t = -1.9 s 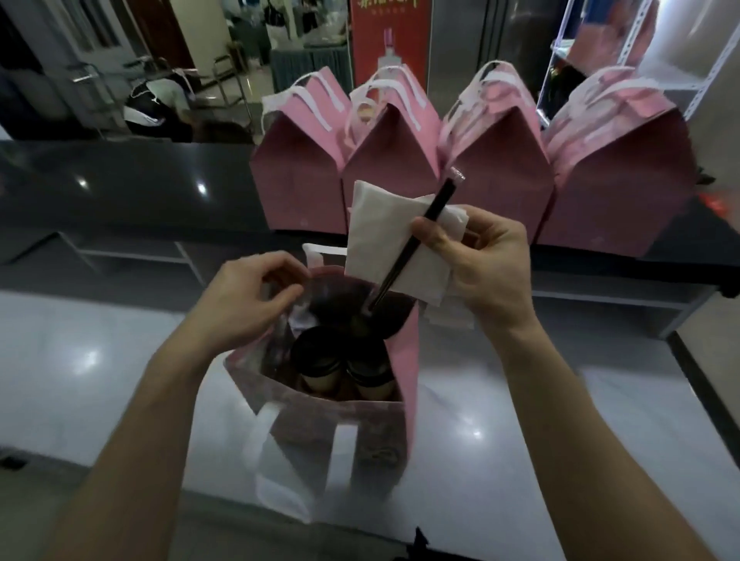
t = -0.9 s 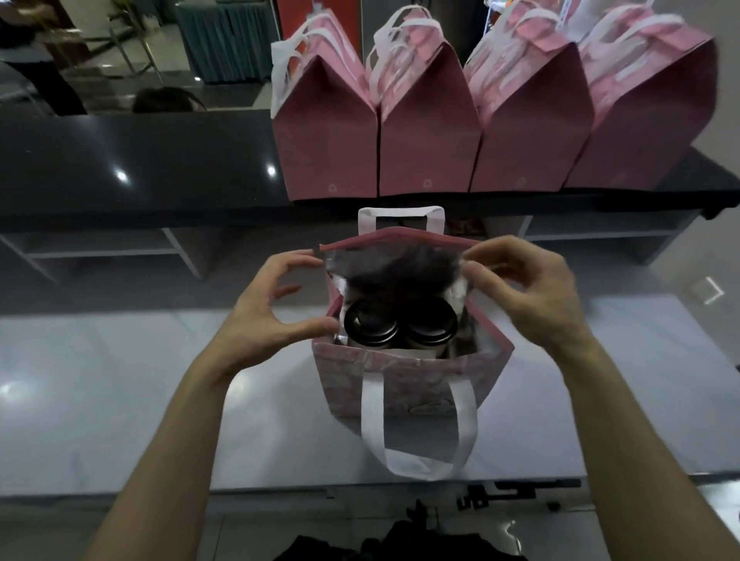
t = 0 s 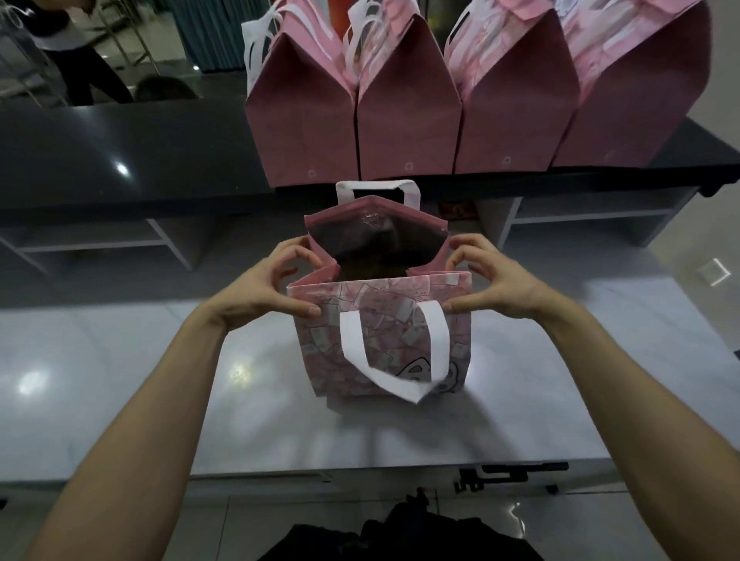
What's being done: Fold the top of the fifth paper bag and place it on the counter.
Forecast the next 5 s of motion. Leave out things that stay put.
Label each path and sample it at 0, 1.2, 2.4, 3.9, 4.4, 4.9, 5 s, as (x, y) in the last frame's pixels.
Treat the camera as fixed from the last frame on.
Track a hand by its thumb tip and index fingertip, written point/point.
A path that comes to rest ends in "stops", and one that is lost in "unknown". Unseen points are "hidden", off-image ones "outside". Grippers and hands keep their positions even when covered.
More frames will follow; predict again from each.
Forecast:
pink patterned bag with white handles: (384, 315) (390, 330) (387, 333) (389, 329) stops
left hand: (318, 312)/(322, 272) (317, 282)/(306, 276) (331, 294)/(323, 266) (319, 266)/(318, 259) (323, 316)/(311, 248) (316, 284)/(308, 265) (315, 284)/(309, 255)
right hand: (441, 310)/(447, 281) (448, 295)/(459, 274) (441, 292)/(443, 269) (449, 301)/(452, 258) (447, 297)/(459, 263) (452, 286)/(459, 262) (448, 286)/(459, 263)

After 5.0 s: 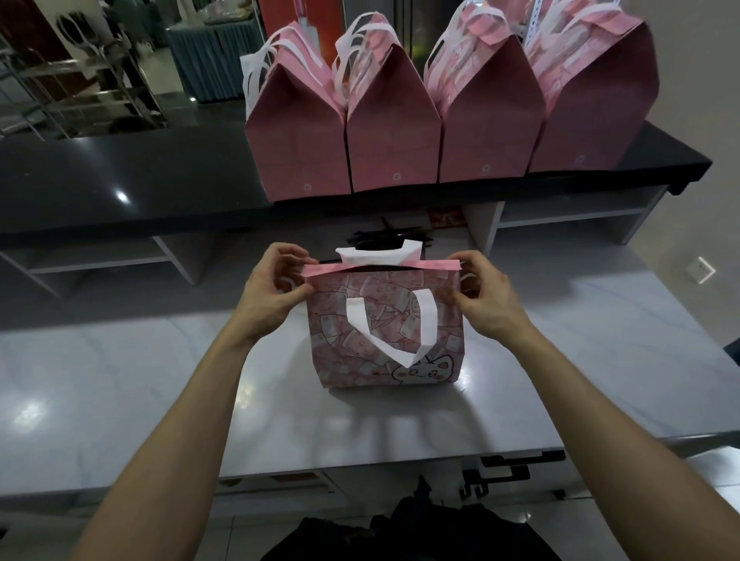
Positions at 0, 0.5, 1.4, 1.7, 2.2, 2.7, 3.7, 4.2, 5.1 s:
pink patterned bag with white handles: (386, 323) (389, 324) (389, 329) (388, 331) (388, 329) (388, 330) (383, 333) (392, 330) (390, 338)
left hand: (313, 288)/(307, 261) (310, 289)/(314, 283) (321, 288)/(326, 282) (325, 293)/(326, 290) (373, 303)/(365, 279) (378, 291)/(370, 285) (347, 280)/(350, 273) (317, 289)/(318, 273) (375, 422)/(328, 342)
right hand: (438, 284)/(447, 263) (441, 284)/(451, 258) (445, 281)/(452, 282) (444, 291)/(451, 284) (394, 302)/(396, 282) (391, 288)/(398, 291) (439, 295)/(447, 294) (427, 347)/(438, 342) (430, 430)/(455, 328)

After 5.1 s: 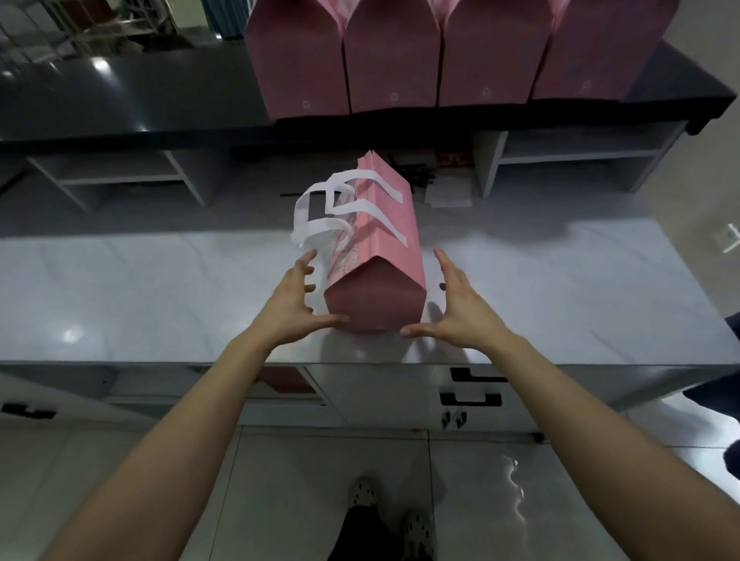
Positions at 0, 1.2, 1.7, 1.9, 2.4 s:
pink patterned bag with white handles: (373, 254) (138, 104) (184, 65) (198, 58) (219, 46)
left hand: (351, 324)/(317, 256) (139, 200)/(94, 98) (173, 124)/(146, 51) (182, 115)/(159, 48) (205, 95)/(180, 41)
right hand: (398, 332)/(436, 250) (138, 191)/(169, 85) (188, 116)/(224, 49) (214, 145)/(245, 106) (269, 224)/(294, 203)

